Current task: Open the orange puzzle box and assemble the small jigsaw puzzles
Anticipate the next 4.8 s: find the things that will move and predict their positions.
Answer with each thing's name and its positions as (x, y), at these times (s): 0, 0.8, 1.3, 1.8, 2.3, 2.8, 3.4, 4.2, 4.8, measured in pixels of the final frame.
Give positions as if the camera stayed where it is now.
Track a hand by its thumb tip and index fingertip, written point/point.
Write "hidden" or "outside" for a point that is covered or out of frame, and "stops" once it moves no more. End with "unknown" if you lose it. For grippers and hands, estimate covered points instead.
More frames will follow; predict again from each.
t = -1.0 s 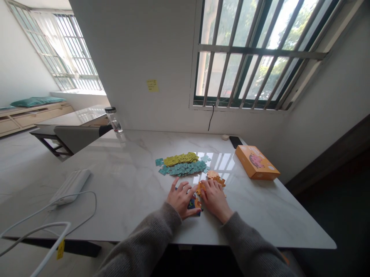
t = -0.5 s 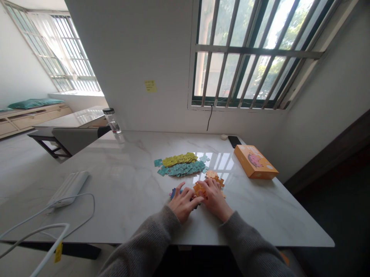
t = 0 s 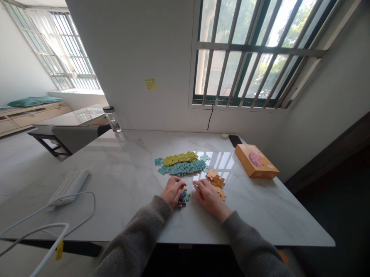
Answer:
bunch of orange-backed puzzle pieces with mauve face: (197, 186) (178, 187) (180, 189) (181, 191) (181, 191) (181, 191) hidden hidden hidden
bunch of orange-backed puzzle pieces: (214, 177) (214, 177) (214, 177) (214, 177) (212, 176) (210, 175) (201, 175) (185, 180) (181, 189)
left hand: (181, 188)/(187, 186) (166, 187)/(166, 173) (154, 180)/(157, 174) (175, 191)/(178, 179) (172, 188)/(175, 178) (170, 188)/(172, 178) (194, 191)/(190, 171) (180, 184)/(183, 174) (183, 203)/(185, 186)
right hand: (200, 192)/(192, 184) (181, 189)/(175, 187) (165, 201)/(164, 193) (223, 182)/(222, 182) (210, 173)/(208, 168) (207, 176)/(210, 173) (203, 165)/(202, 172) (193, 174)/(188, 172) (186, 185)/(181, 180)

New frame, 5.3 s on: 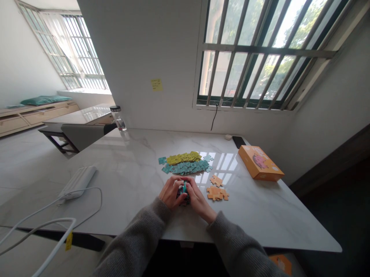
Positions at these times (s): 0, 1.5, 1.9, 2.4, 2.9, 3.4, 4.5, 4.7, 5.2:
stack of multicolored puzzle pieces: (183, 193) (183, 194) (183, 194) (183, 194) (183, 194) (179, 193) (194, 191) stops
bunch of orange-backed puzzle pieces: (217, 194) (216, 185) (215, 179) (215, 184) (183, 180) (178, 183) (194, 185) stops
left hand: (185, 193)/(185, 184) (172, 184)/(175, 177) (170, 182)/(174, 176) (168, 182)/(173, 176) (169, 180)/(174, 170) (173, 176)/(182, 179) (180, 178)/(187, 177) (191, 190)/(188, 174) (185, 177)/(190, 173)
right hand: (188, 183)/(182, 179) (216, 179)/(212, 178) (213, 180)/(216, 175) (213, 182)/(211, 179) (186, 181)/(180, 177) (183, 188)/(181, 188) (202, 180)/(198, 175) (210, 184)/(205, 175) (197, 205)/(206, 176)

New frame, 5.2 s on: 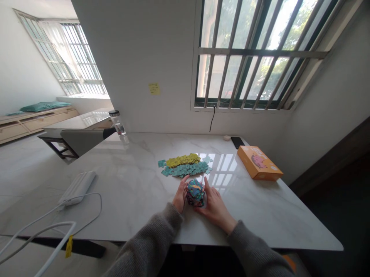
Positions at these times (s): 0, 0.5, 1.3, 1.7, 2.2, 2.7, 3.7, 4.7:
stack of multicolored puzzle pieces: (195, 193) (202, 191) (199, 191) (199, 192) (199, 190) (201, 191) (191, 194) (188, 191)
left hand: (184, 179)/(190, 175) (191, 186)/(191, 178) (194, 192)/(196, 181) (193, 188)/(191, 180) (204, 201)/(201, 179) (204, 188)/(208, 182) (189, 197)/(188, 193) (185, 195)/(186, 188)
right hand: (197, 207)/(206, 177) (207, 202)/(208, 177) (204, 205)/(205, 177) (210, 190)/(208, 177) (195, 200)/(205, 172) unknown

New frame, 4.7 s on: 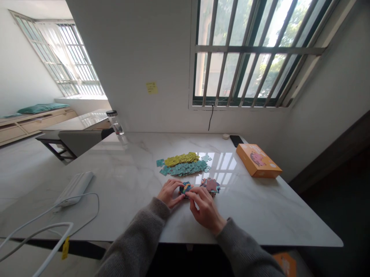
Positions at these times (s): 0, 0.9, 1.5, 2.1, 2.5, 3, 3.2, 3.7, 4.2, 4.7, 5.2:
blue puzzle piece with orange stripe: (186, 187) (187, 191) (190, 193) (172, 189) (159, 193) (157, 192) (157, 192) (157, 192) (157, 192) hidden hidden
blue and teal puzzle piece: hidden hidden hidden (185, 189) (185, 189) (187, 188) (187, 188) (187, 192) (188, 195) (161, 188) (160, 192)
left hand: (183, 194)/(184, 187) (185, 197)/(184, 182) (186, 194)/(191, 188) (170, 194)/(172, 186) (161, 196)/(163, 191) (183, 194)/(184, 189) (183, 194)/(184, 189) (182, 196)/(182, 192) (186, 202)/(187, 189) (159, 192)/(162, 187) (156, 195)/(159, 191)
right hand: (192, 200)/(184, 194) (194, 190)/(192, 190) (189, 196)/(193, 200) (196, 193)/(191, 191) (194, 197)/(190, 191) (193, 197)/(189, 190) (193, 197)/(189, 191) (195, 193)/(193, 184) (193, 193)/(193, 192) (194, 194)/(191, 188) (194, 195)/(191, 187)

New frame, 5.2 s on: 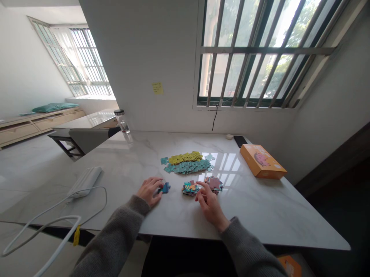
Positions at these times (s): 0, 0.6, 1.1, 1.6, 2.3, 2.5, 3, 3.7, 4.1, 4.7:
yellow, green and red puzzle piece: (190, 185) (190, 186) (196, 193) (195, 197) (191, 207) (182, 206) (164, 187) (169, 189) (165, 189) (163, 188)
left hand: (160, 192)/(163, 188) (188, 192)/(190, 184) (194, 205)/(195, 194) (190, 200)/(195, 196) (185, 214)/(189, 206) (175, 209)/(180, 202) (157, 192)/(161, 188) (166, 193)/(173, 189) (165, 193)/(168, 192) (185, 194)/(188, 189)
right hand: (198, 192)/(195, 184) (197, 193)/(194, 185) (201, 189)/(196, 188) (199, 190)/(196, 184) (198, 195)/(193, 193) stops

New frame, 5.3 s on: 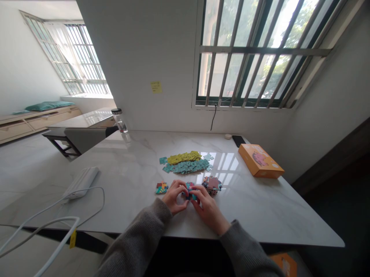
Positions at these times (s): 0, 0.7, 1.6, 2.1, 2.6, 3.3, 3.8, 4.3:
purple and teal puzzle piece: (191, 195) (223, 203) (234, 191) stops
red and teal puzzle piece: hidden (190, 187) (190, 194) (195, 191) (195, 195) (161, 185) stops
left hand: (186, 200)/(187, 197) (186, 193)/(188, 188) (184, 201)/(188, 192) (187, 197)/(190, 193) (191, 199)/(193, 196) (157, 190)/(160, 184) (160, 193)/(164, 187) (185, 194)/(188, 191)
right hand: (194, 200)/(189, 193) (226, 206)/(221, 205) (199, 203)/(195, 193) (200, 199)/(200, 190) (200, 198)/(198, 189) (202, 197)/(201, 183) (204, 197)/(204, 181) (203, 197)/(202, 184)

